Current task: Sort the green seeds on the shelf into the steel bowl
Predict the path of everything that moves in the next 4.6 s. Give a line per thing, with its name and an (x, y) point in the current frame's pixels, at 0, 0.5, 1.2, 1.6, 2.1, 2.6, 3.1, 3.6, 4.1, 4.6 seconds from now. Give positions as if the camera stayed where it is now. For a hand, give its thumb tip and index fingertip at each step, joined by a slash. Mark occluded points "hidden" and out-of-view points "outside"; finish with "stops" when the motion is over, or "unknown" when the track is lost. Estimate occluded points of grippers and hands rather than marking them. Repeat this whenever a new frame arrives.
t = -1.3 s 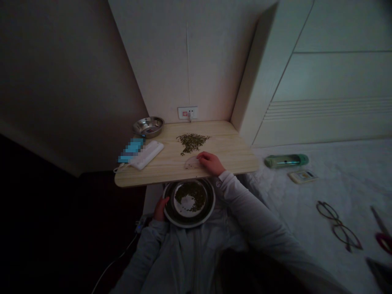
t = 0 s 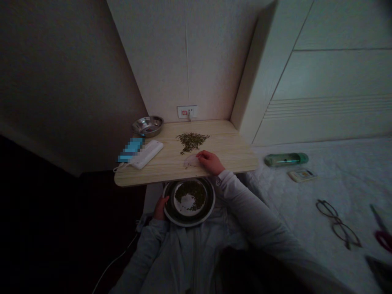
clear plastic scraper: (190, 161) (191, 161) (190, 161) (190, 164) (189, 168) (189, 171) (197, 156) (196, 160) stops
right hand: (200, 159)/(196, 158) (200, 159)/(197, 158) (199, 159)/(196, 158) (199, 161)/(196, 161) (198, 163)/(196, 163) (197, 167)/(195, 167) (205, 153)/(204, 153) (204, 156)/(202, 157) stops

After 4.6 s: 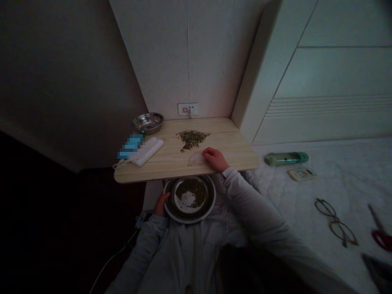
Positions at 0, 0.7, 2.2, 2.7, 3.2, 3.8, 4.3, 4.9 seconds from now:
clear plastic scraper: (196, 159) (196, 158) (194, 160) (193, 162) (191, 164) (191, 164) (191, 166) (188, 169)
right hand: (204, 155)/(203, 156) (205, 155)/(203, 156) (202, 157)/(201, 158) (201, 159)/(199, 159) (200, 161)/(198, 161) (200, 161)/(198, 161) (199, 163)/(197, 164) (195, 166)/(194, 166)

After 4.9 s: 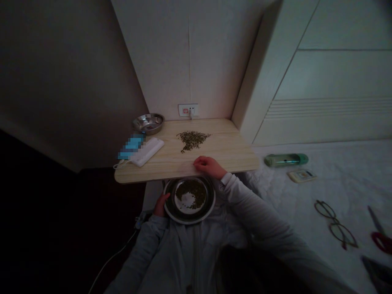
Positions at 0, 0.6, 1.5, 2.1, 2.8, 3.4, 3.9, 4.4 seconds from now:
clear plastic scraper: (188, 170) (191, 157) (216, 145) (216, 145) (214, 136) (186, 143) (181, 145) (180, 146)
right hand: (195, 166)/(194, 167) (196, 157)/(200, 159) (222, 145)/(222, 145) (225, 148)/(225, 149) (221, 135)/(220, 135) (190, 142)/(190, 143) (187, 144)/(187, 145) (186, 145)/(187, 146)

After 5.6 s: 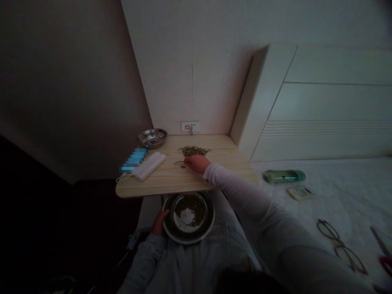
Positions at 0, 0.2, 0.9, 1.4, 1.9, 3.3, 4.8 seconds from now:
clear plastic scraper: (179, 163) (180, 165) (181, 172) (184, 176) (189, 178) (195, 172) (192, 178)
right hand: (186, 164)/(186, 164) (187, 165)/(186, 166) (192, 173)/(187, 172) (196, 176)/(189, 175) (200, 179)/(194, 177) (205, 171)/(200, 170) (201, 176)/(196, 175)

